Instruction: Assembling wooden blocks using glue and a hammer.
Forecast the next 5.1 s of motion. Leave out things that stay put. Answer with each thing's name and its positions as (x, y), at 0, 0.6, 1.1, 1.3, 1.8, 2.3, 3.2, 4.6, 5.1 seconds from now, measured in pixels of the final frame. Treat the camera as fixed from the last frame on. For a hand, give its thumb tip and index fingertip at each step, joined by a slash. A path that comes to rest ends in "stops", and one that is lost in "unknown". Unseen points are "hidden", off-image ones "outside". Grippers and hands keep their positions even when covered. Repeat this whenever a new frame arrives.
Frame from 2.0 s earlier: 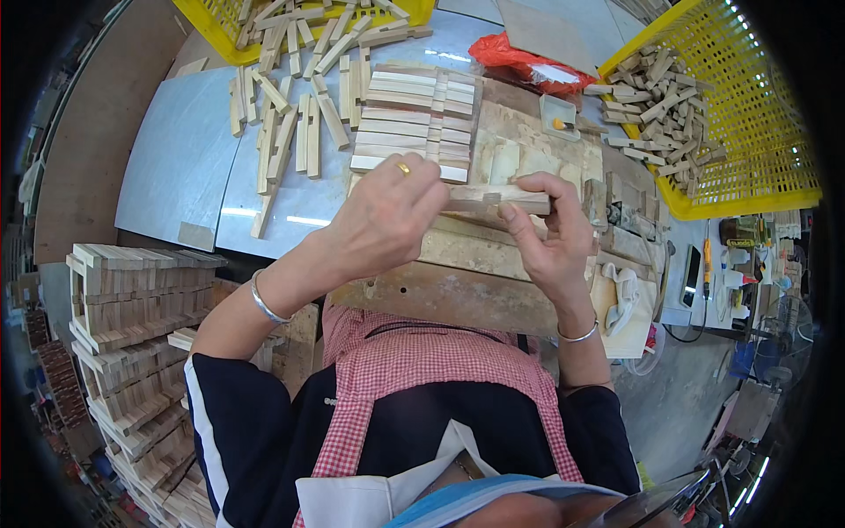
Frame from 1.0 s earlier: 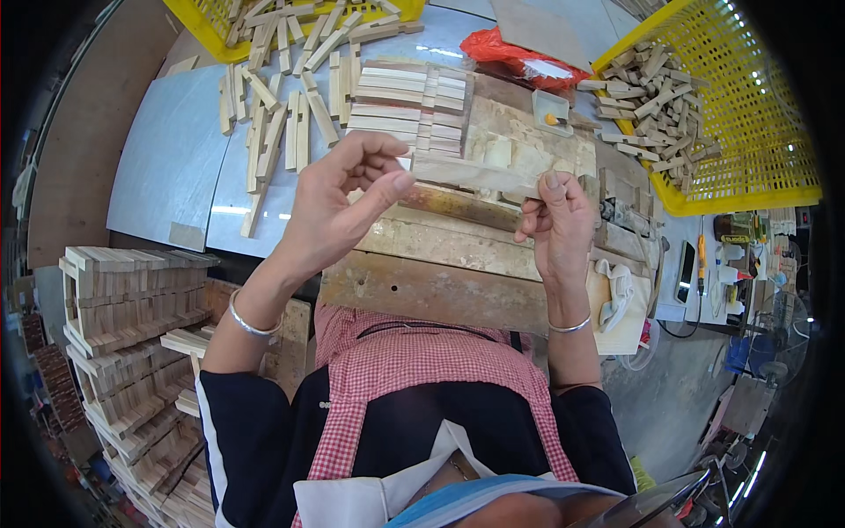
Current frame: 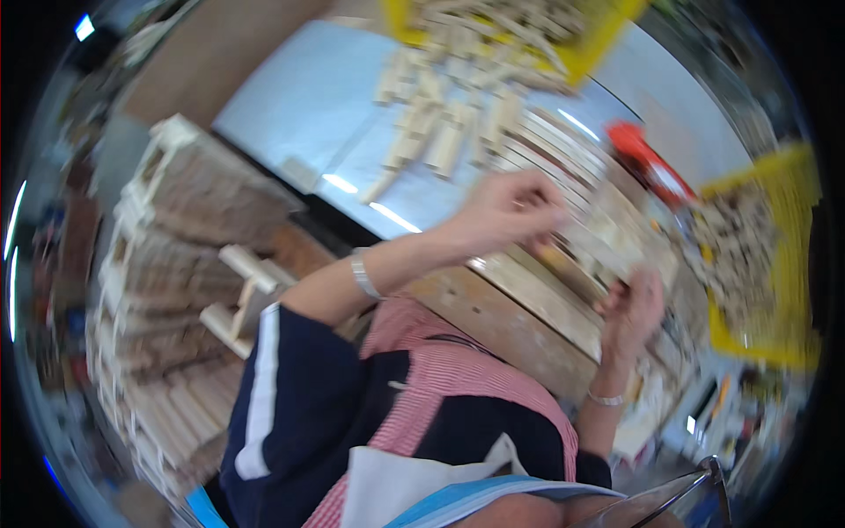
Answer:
notched wooden block: (419, 132) (419, 132) (419, 132) (419, 131) (582, 204) (531, 232) (532, 212) stops
left hand: (557, 212)/(556, 211) (168, 67)/(185, 57) (426, 160)/(408, 147) (414, 145)/(399, 138) (532, 242)/(539, 233) (494, 198)/(504, 182) (504, 212)/(504, 142) (554, 166)/(548, 127) (544, 161)/(543, 126)
right hand: (642, 269)/(631, 263) (607, 244)/(593, 238) (576, 244)/(570, 237) (558, 234)/(550, 228) (571, 226)/(561, 204) (544, 252)/(547, 233) (576, 219)/(595, 197) (563, 144)/(561, 133) (672, 233)/(671, 219)

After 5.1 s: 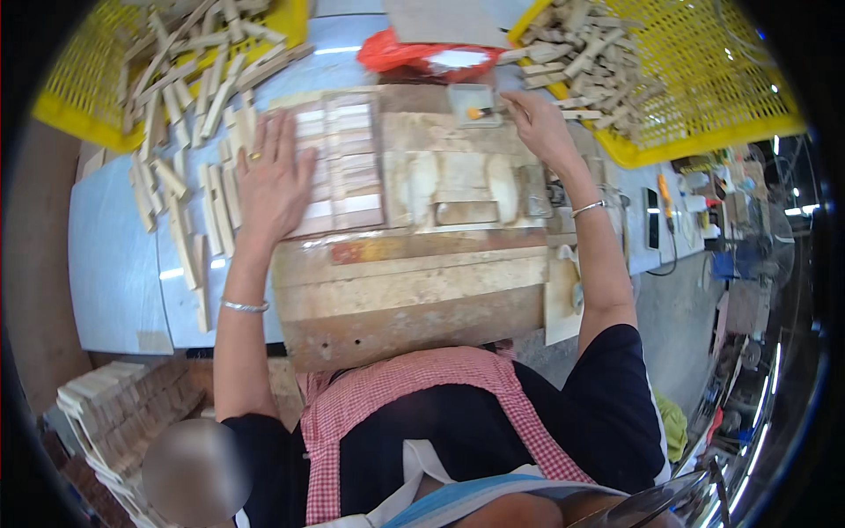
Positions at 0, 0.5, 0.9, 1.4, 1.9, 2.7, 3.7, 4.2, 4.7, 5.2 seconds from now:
wooden-handled glue brush: (499, 110) (499, 110) (504, 101) (487, 45) (488, 43) (483, 44) (477, 52) (370, 84) (361, 204) (362, 188)
right hand: (506, 106)/(496, 91) (523, 105)/(514, 94) (484, 100)/(480, 95) (476, 44)/(474, 47) (475, 35)/(473, 49) (472, 37)/(471, 50) (481, 41)/(471, 47) (367, 73)/(363, 86) (365, 220)/(360, 215) (350, 193)/(347, 182)

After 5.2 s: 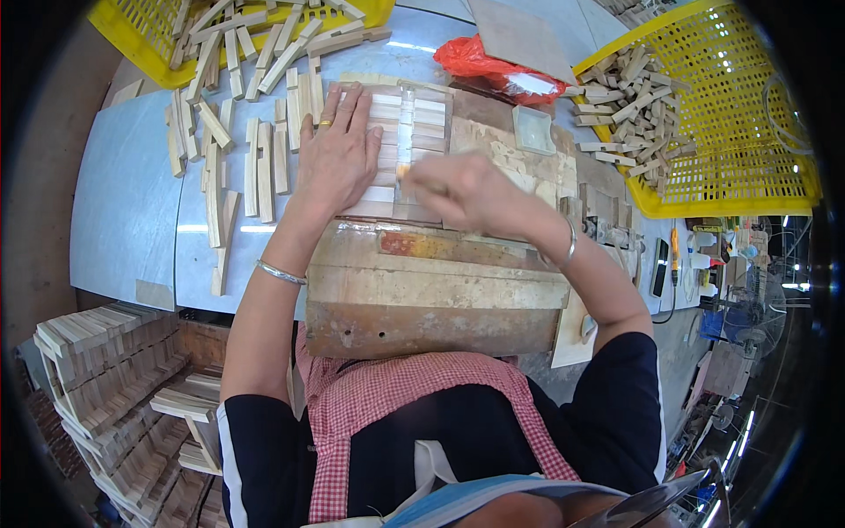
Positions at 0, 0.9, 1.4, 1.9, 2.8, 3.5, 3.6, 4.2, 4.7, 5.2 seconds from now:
wooden-handled glue brush: (429, 185) (417, 224) (421, 65) (417, 69) (413, 182) (431, 61) (420, 66) (424, 225) (451, 141) (429, 160)
right hand: (412, 186)/(409, 175) (404, 237)/(408, 230) (411, 63)/(429, 81) (410, 62)/(420, 70) (405, 178)/(414, 181) (424, 54)/(433, 70) (410, 64)/(424, 72) (413, 222)/(413, 214) (441, 136)/(437, 144) (421, 155)/(422, 159)

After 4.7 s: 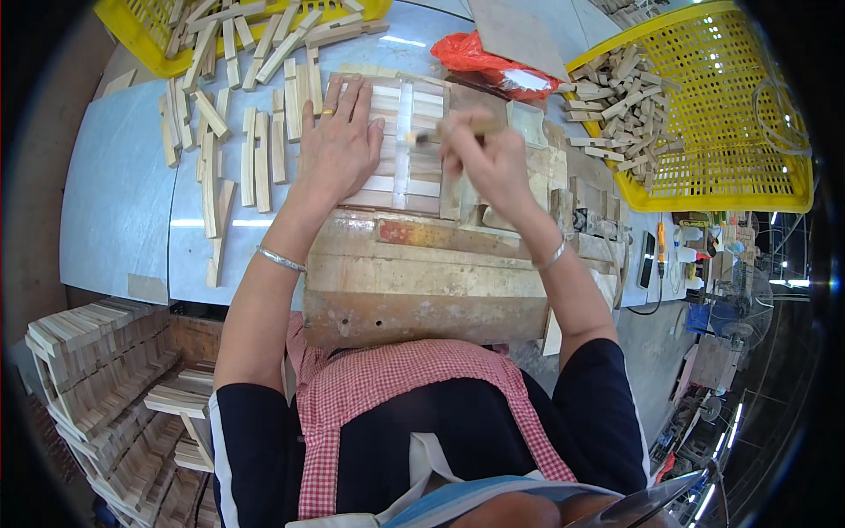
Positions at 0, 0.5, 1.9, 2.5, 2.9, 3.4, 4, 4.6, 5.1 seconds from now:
wooden-handled glue brush: (453, 132) (431, 150) (395, 219) (423, 77) (432, 124) (422, 153) (431, 234) (434, 200) (475, 177)
right hand: (444, 127)/(439, 135) (424, 145)/(424, 149) (387, 212)/(397, 215) (417, 70)/(425, 82) (422, 115)/(422, 134) (411, 150)/(414, 148) (417, 238)/(416, 225) (428, 201)/(427, 197) (474, 173)/(467, 170)

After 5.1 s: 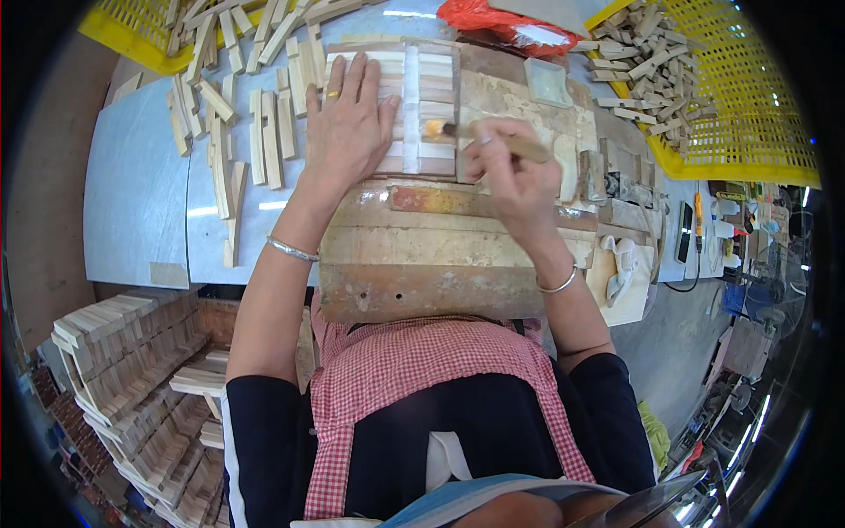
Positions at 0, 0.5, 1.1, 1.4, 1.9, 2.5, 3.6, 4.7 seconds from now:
wooden-handled glue brush: (486, 137) (585, 49) (559, 44) (457, 160) (434, 205) (411, 153) (586, 90) (584, 100)
right hand: (484, 133)/(478, 130) (582, 40)/(572, 42) (566, 31)/(547, 41) (449, 163)/(445, 158) (426, 211)/(423, 198) (397, 148)/(412, 142) (605, 86)/(584, 85) (411, 20)/(408, 22)

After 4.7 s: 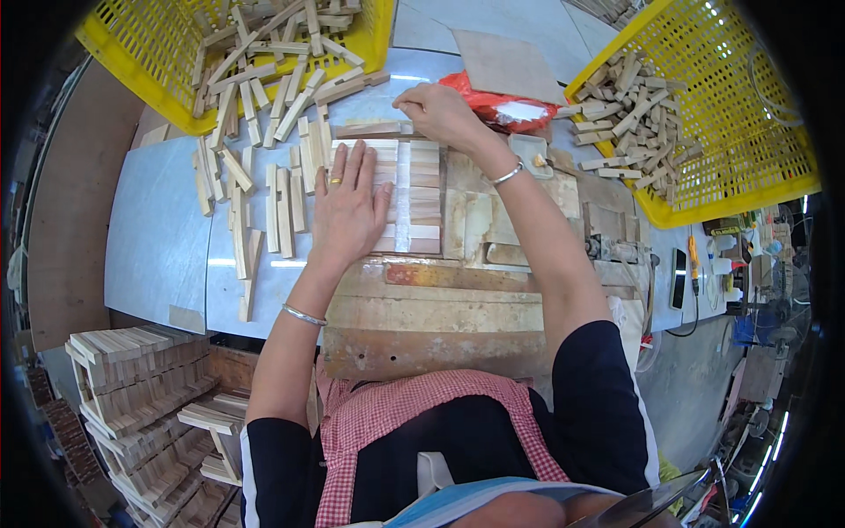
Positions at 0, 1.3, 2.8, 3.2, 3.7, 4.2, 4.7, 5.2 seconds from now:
white rag: (610, 316) (610, 316) (495, 314) (481, 349) (448, 369) (457, 344) (443, 339) (439, 346)
left hand: (385, 187)/(367, 150) (363, 178)/(350, 142) (486, 353)/(485, 332) (479, 374)/(467, 356) (464, 430)/(478, 392) (444, 360)/(437, 339) (442, 340)/(429, 326) (442, 338)/(430, 326)
right hand: (402, 104)/(400, 104) (490, 192)/(483, 167) (517, 322)/(514, 323) (482, 340)/(476, 321) (452, 353)/(432, 318) (460, 329)/(452, 309) (453, 308)/(435, 307) (445, 342)/(431, 302)

